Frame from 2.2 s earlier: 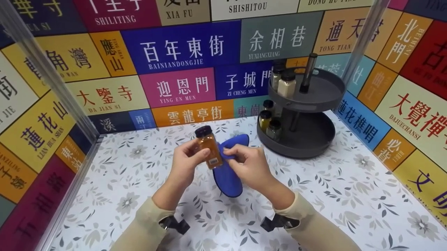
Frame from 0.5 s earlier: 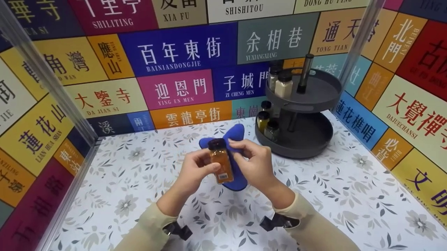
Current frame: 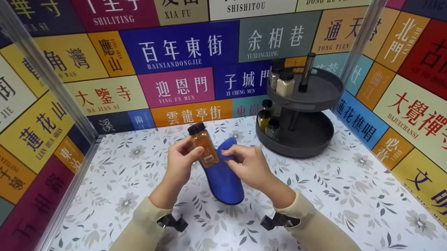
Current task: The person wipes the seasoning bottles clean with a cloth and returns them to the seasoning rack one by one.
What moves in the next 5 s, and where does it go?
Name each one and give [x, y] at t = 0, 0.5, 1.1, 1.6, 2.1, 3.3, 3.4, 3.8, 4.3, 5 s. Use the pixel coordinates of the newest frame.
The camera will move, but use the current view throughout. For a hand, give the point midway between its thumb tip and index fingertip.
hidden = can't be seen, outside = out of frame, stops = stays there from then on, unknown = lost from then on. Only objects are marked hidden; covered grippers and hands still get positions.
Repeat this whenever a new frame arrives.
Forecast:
orange seasoning bottle with black cap: [204, 146] [207, 150] [206, 160] [208, 163] [212, 164] [202, 146] [202, 146] [218, 159] [204, 148] [202, 146]
blue cloth with black edging: [225, 174] [237, 165] [243, 160] [242, 161] [241, 162] [225, 169] [223, 174] [232, 160] [224, 173] [223, 176]
left hand: [210, 140] [212, 146] [211, 156] [212, 156] [215, 160] [209, 140] [208, 139] [222, 152] [210, 142] [209, 139]
right hand: [229, 154] [245, 138] [253, 130] [251, 132] [249, 133] [226, 158] [226, 158] [232, 147] [227, 155] [228, 155]

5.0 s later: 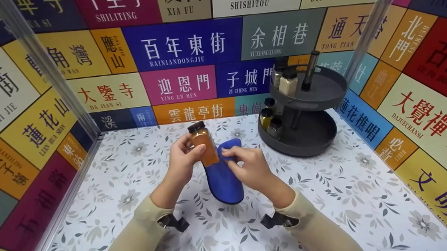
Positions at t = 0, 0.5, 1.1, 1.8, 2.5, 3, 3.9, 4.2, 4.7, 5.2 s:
orange seasoning bottle with black cap: [204, 144] [215, 152] [213, 155] [210, 162] [219, 155] [208, 148] [211, 147] [213, 148] [208, 145] [207, 146]
blue cloth with black edging: [225, 174] [229, 156] [239, 157] [243, 155] [232, 155] [222, 181] [226, 169] [229, 184] [237, 182] [233, 182]
left hand: [211, 137] [220, 145] [217, 151] [214, 156] [222, 150] [214, 143] [217, 143] [218, 147] [215, 145] [214, 147]
right hand: [229, 154] [232, 148] [251, 131] [255, 126] [238, 140] [229, 153] [237, 140] [235, 145] stops

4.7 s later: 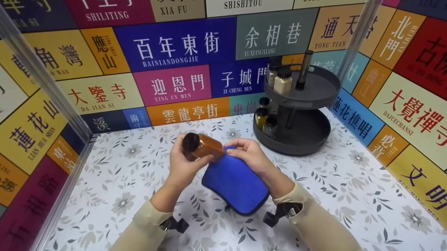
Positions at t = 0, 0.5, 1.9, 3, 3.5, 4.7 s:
orange seasoning bottle with black cap: [205, 146] [203, 147] [267, 128] [287, 135] stops
left hand: [212, 146] [210, 148] [271, 127] [290, 133] [260, 144] [199, 136]
right hand: [231, 145] [231, 146] [303, 145] [302, 144] [269, 142] [226, 135]

